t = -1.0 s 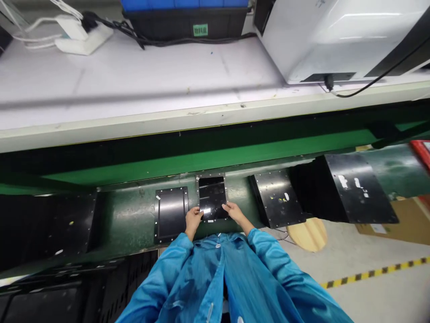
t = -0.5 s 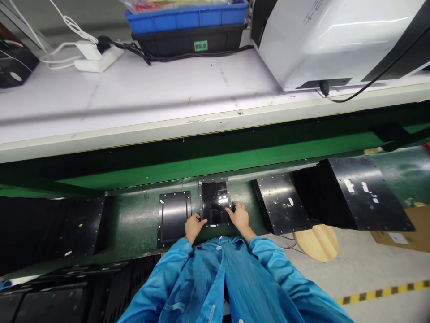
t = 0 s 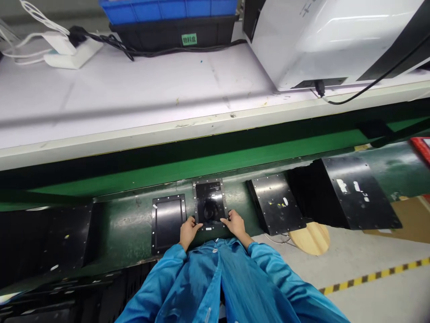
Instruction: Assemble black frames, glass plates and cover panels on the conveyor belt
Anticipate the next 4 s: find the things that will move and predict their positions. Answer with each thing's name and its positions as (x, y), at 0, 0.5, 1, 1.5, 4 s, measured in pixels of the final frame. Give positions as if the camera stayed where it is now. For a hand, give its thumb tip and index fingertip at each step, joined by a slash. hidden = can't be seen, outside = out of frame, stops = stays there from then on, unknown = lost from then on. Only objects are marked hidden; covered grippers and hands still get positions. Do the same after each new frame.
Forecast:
glossy black glass plate: (210, 204) (210, 206) (213, 215) (213, 213) hidden
black frame with screw holes: (210, 205) (210, 205) (210, 205) (210, 205) (254, 212)
black cover panel with white mark: (169, 223) (169, 223) (169, 223) (169, 223) (246, 207)
left hand: (200, 224)/(195, 224) (202, 225)/(196, 227) (198, 207)/(194, 203) (198, 194)/(194, 193) (246, 216)/(241, 209)
right hand: (223, 220)/(229, 218) (223, 221)/(229, 221) (224, 202)/(226, 196) (217, 191)/(218, 187) (269, 204)/(270, 210)

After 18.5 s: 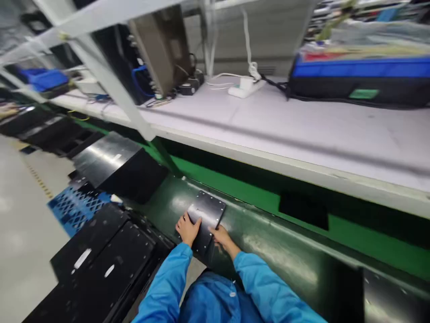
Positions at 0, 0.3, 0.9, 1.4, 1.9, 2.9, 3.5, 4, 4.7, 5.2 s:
black cover panel with small label: (205, 221) (230, 230) (251, 258) (245, 252) (209, 229) stops
black frame with screw holes: (206, 224) (229, 232) (250, 258) (244, 251) (264, 256) (261, 258) stops
glossy black glass plate: (304, 209) (304, 209) (304, 209) (304, 209) (304, 209) (284, 201) (306, 227) (278, 267) (268, 260) (264, 258)
left hand: (200, 219)/(187, 213) (224, 235)/(216, 224) (253, 252)/(251, 243) (234, 242)/(236, 237) (191, 216)/(192, 219) (251, 206)/(259, 187) (259, 211)/(253, 211) (255, 270)/(247, 266) (244, 265)/(236, 262) (238, 271)/(232, 270)
right hand: (209, 225)/(212, 227) (238, 242)/(242, 244) (255, 253)/(254, 246) (243, 240)/(249, 238) (283, 251)/(280, 247) (276, 288)/(276, 284) (271, 239)/(263, 237) (284, 253)/(280, 262) (277, 271)/(279, 270) (266, 296)/(276, 298)

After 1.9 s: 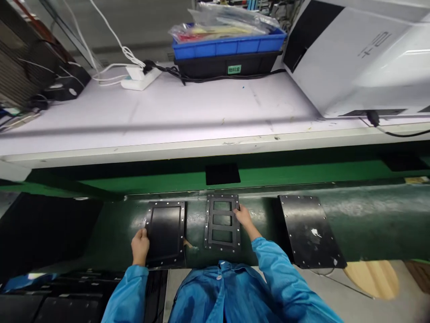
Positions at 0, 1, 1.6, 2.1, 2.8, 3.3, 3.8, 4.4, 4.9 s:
black frame with screw holes: (222, 222) (222, 225) (222, 225) (222, 225) (222, 225) (222, 225) (220, 232) (222, 227) (222, 227)
glossy black glass plate: (222, 174) (217, 171) (218, 190) (226, 226) (223, 224) (223, 223) (220, 231) (222, 226) (222, 226)
left hand: (144, 230)/(149, 232) (203, 187)/(203, 167) (200, 191)/(197, 192) (218, 238)/(214, 238) (211, 239)/(205, 241) (209, 247)/(204, 249) (207, 256)/(203, 257) (207, 209)/(204, 207) (190, 220)/(184, 211)
right hand: (234, 209)/(232, 207) (239, 238)/(238, 235) (216, 207)/(213, 209) (233, 210)/(234, 218) (235, 226)/(237, 224) (234, 249)/(241, 245) (235, 255)/(239, 248) (228, 209)/(230, 204) (233, 206)/(234, 202)

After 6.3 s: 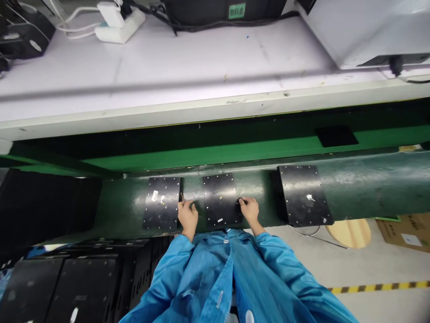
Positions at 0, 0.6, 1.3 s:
black cover panel with small label: (221, 199) (220, 201) (299, 197)
black frame with screw holes: (221, 202) (220, 204) (299, 199)
left hand: (195, 204)/(194, 200) (214, 206)/(209, 207) (289, 205)/(289, 204)
right hand: (241, 199)/(242, 198) (233, 197)/(237, 199) (323, 195)/(322, 199)

